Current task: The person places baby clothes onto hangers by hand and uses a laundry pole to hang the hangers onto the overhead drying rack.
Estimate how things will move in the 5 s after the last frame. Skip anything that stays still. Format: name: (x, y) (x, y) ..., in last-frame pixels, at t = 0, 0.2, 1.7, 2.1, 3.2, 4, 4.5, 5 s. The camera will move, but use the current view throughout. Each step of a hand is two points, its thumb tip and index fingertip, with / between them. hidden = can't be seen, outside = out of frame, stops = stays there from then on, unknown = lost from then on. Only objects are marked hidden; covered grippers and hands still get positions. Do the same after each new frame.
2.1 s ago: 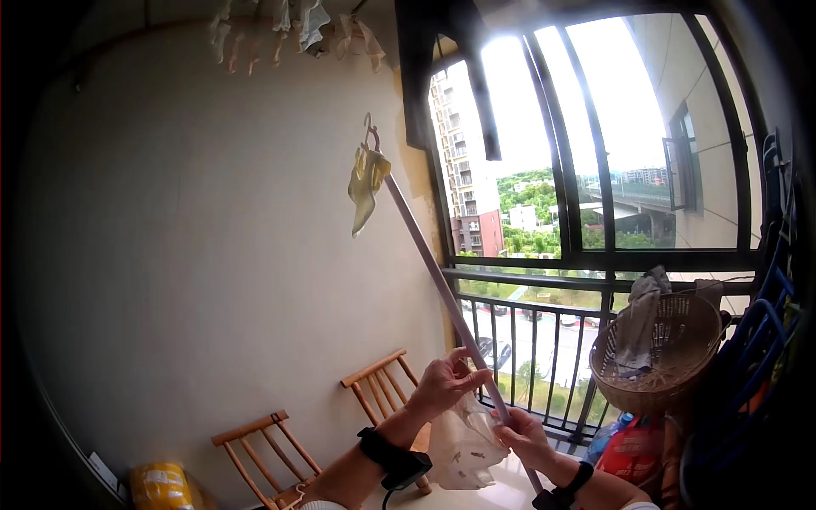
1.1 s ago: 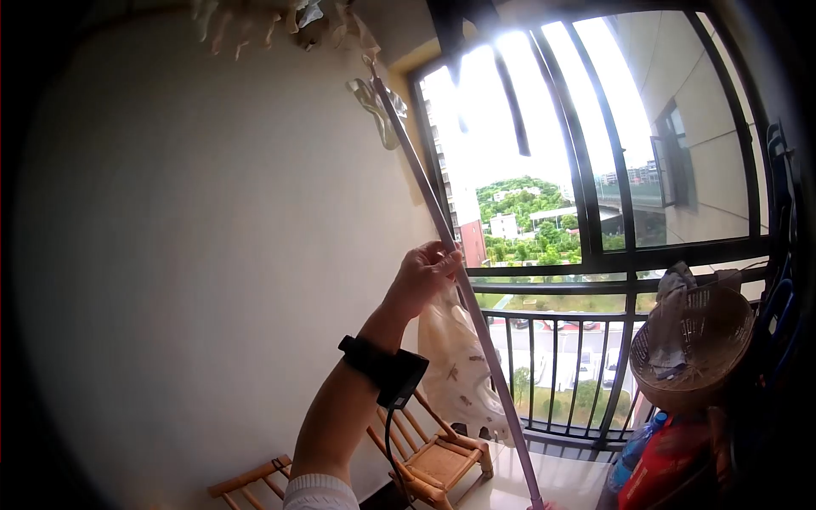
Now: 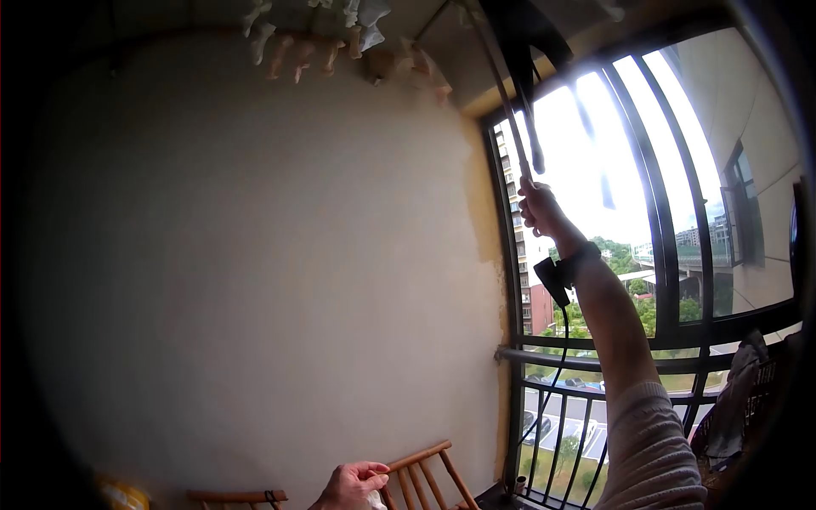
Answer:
purple laundry pole: (507, 108) (505, 112) (461, 427) (420, 484) (341, 506) stops
white baby romper: (376, 501) (381, 502) outside hidden outside outside outside outside
left hand: (384, 476)/(388, 470) (387, 479)/(390, 473) outside outside outside outside outside outside
right hand: (521, 170)/(521, 191) (519, 173)/(519, 191) (429, 437)/(430, 440) (399, 487)/(400, 487) outside outside outside outside

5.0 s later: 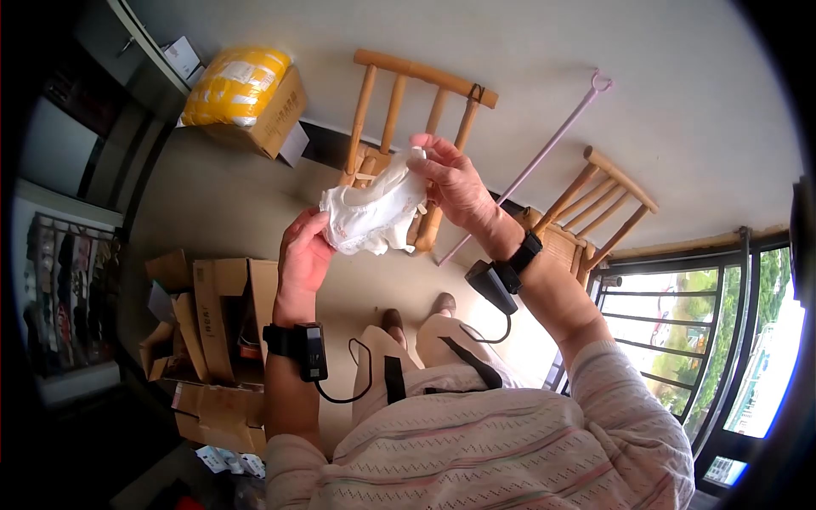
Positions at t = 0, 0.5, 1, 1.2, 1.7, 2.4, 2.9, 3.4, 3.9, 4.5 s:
white baby romper: (374, 210) (362, 246) (413, 243) (412, 188) (417, 206) (408, 248) (381, 279) (373, 308) (363, 297) (351, 325)
left hand: (325, 214)/(334, 200) (352, 218)/(360, 198) (372, 264)/(377, 245) (354, 229)/(364, 217) (356, 228)/(366, 219) (409, 225)/(412, 213) (355, 283)/(370, 303) (373, 323)/(381, 321) (350, 319)/(354, 312) (352, 361)/(353, 357)
right hand: (410, 160)/(413, 144) (436, 176)/(434, 174) (405, 199)/(405, 203) (447, 151)/(432, 168) (449, 159)/(442, 178) (423, 225)/(421, 227) (359, 329)/(357, 327) (376, 359)/(378, 359) (378, 347)/(374, 346) (416, 219)/(415, 218)

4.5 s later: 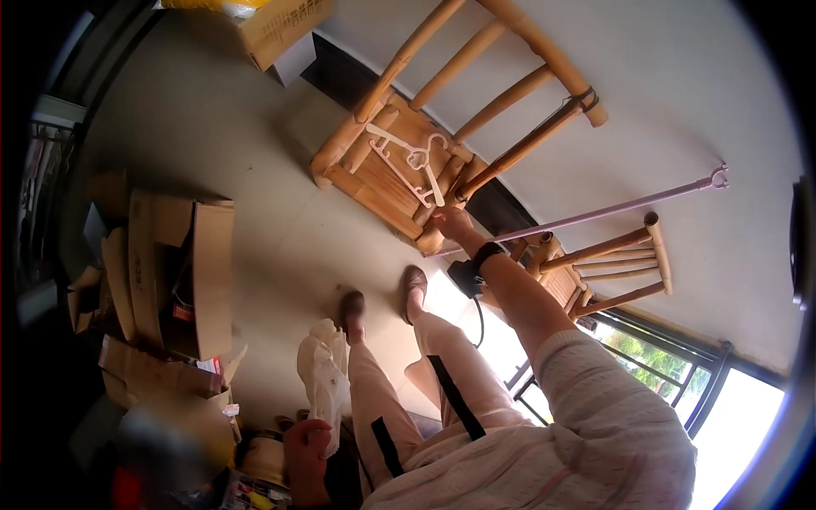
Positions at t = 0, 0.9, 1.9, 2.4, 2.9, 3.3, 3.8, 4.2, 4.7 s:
white baby romper: (325, 376) (311, 363) (255, 452) (247, 482) outside outside outside outside outside
peach plastic baby hanger: (413, 161) (423, 166) (362, 502) outside (396, 401) (723, 466) outside hidden hidden
left hand: (324, 432)/(325, 426) (328, 424)/(329, 419) (335, 495)/(331, 482) (313, 507)/(298, 502) outside outside unknown
right hand: (435, 217)/(432, 213) (446, 179)/(452, 167) (460, 349)/(439, 334) (468, 368)/(488, 283) (425, 318)/(423, 256) (706, 425)/(701, 381) (659, 483)/(648, 489) outside (560, 478)/(556, 479)

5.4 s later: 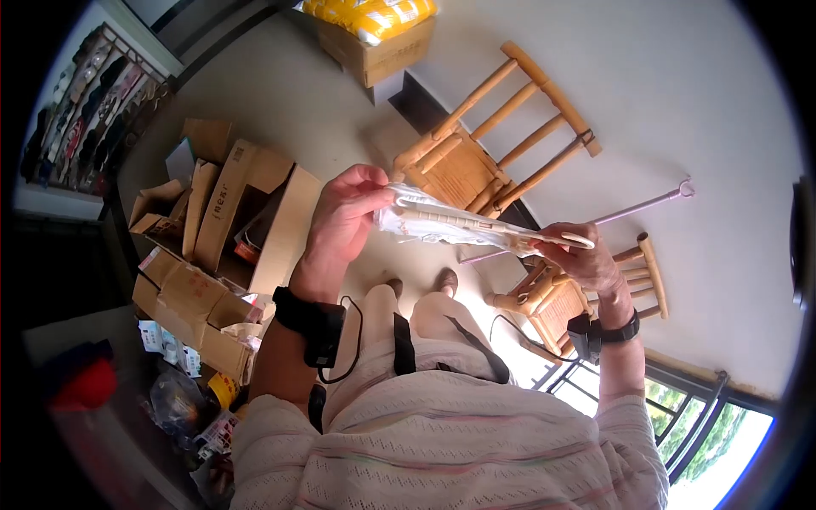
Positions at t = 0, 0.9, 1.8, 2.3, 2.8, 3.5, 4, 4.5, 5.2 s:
white baby romper: (446, 223) (458, 229) (488, 234) (489, 213) (490, 218) (500, 196) (496, 206) (500, 204) (505, 227)
peach plastic baby hanger: (504, 233) (507, 232) (513, 213) (514, 188) (515, 176) (513, 164) (505, 163) (477, 159) (472, 169)
left hand: (387, 188)/(382, 175) (398, 190)/(400, 172) (451, 205)/(468, 185) (445, 182)/(444, 162) (447, 170)/(446, 148) (443, 162)/(437, 142) (437, 159)/(425, 140) (512, 212)/(514, 197) (518, 205)/(517, 203)
right hand: (540, 243)/(535, 239) (541, 244)/(535, 237) (528, 222)/(522, 207) (556, 227)/(551, 187) (563, 208)/(557, 191) (580, 190)/(579, 178) (561, 212)/(567, 180) (530, 211)/(536, 187) (520, 224)/(530, 211)

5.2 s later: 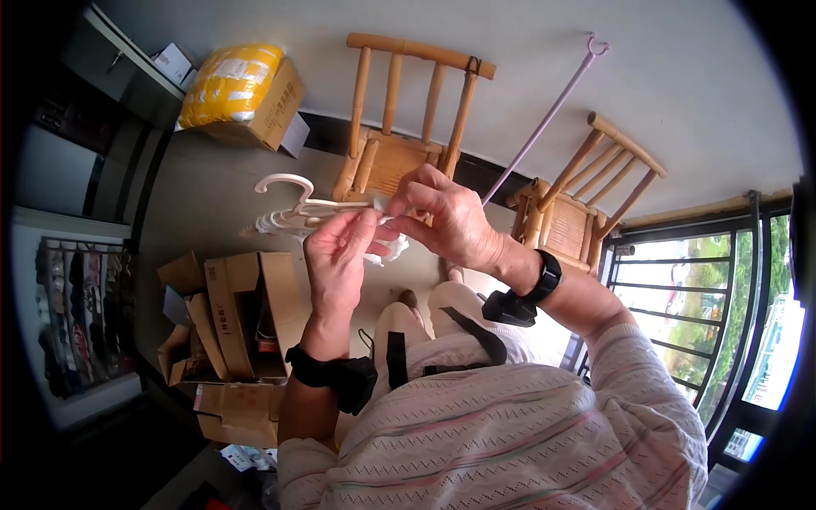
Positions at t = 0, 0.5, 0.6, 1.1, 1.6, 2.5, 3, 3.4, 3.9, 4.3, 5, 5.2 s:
purple laundry pole: (527, 147) (527, 147) (527, 147) (527, 147) (527, 147) (527, 147) (527, 147) (527, 147) (527, 147) (527, 147) (563, 107) (562, 96)
white baby romper: (380, 236) (382, 218) (383, 218) (318, 231) (289, 246) (344, 223) (342, 190) (316, 112) (292, 15) outside outside outside
peach plastic baby hanger: (315, 210) (310, 205) (308, 204) (310, 219) (303, 224) (340, 190) (325, 128) (250, 27) hidden hidden outside outside
left hand: (373, 211)/(380, 205) (373, 203)/(380, 202) (374, 208)/(381, 202) (379, 226)/(386, 213) (387, 238)/(389, 221) (287, 227)/(281, 198) (258, 196)/(254, 176) (174, 125)/(173, 107) unknown
right hand: (398, 221)/(397, 204) (396, 223)/(398, 212) (397, 221)/(401, 209) (398, 231)/(396, 214) (398, 239)/(393, 223) (424, 200)/(419, 161) (417, 128)/(410, 105) (467, 98)/(465, 84) (431, 69)/(426, 70) (507, 59)/(503, 61) (548, 107)/(549, 114) (547, 104)/(550, 108)

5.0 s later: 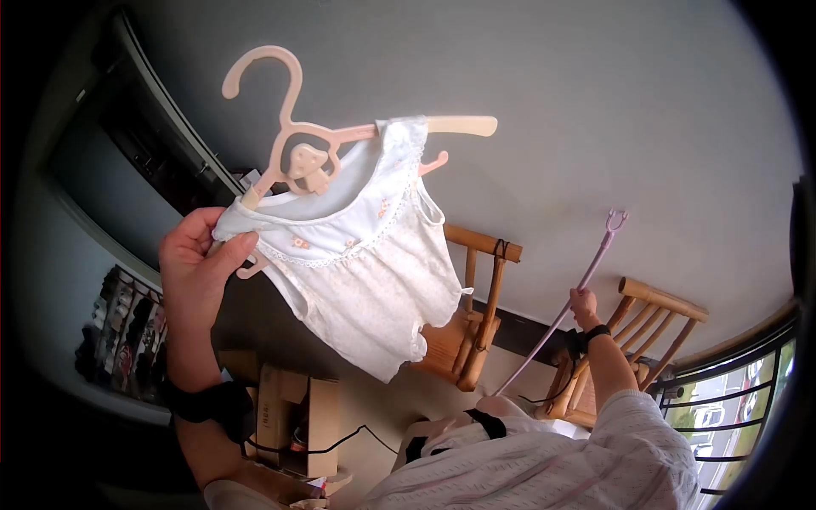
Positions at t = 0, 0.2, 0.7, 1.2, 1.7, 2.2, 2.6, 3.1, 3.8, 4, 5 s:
purple laundry pole: (580, 291) (569, 292) (538, 321) (471, 285) (486, 286) (514, 294) (518, 293) (512, 307) (645, 332) (736, 263) hidden
white baby romper: (357, 261) (357, 253) (299, 277) (294, 351) (317, 378) (337, 411) (336, 415) (340, 419) (656, 194) hidden hidden
peach plastic baby hanger: (306, 153) (317, 149) (287, 215) (288, 249) (314, 280) (338, 303) (343, 312) (347, 322) hidden hidden hidden
left hand: (246, 232)/(239, 215) (260, 216)/(255, 201) (250, 213)/(251, 202) (250, 239)/(250, 226) (272, 267)/(276, 248) (289, 282)/(291, 263) (289, 289)/(295, 271) (287, 295)/(295, 272) (482, 448)/(501, 424) (543, 487)/(552, 473) unknown
right hand: (570, 288)/(573, 293) (555, 297)/(560, 299) (484, 332)/(487, 323) (404, 365)/(407, 354) (419, 395)/(430, 385) (458, 414)/(456, 406) (452, 423)/(459, 420) (437, 420)/(448, 402) (616, 402)/(626, 406) unknown

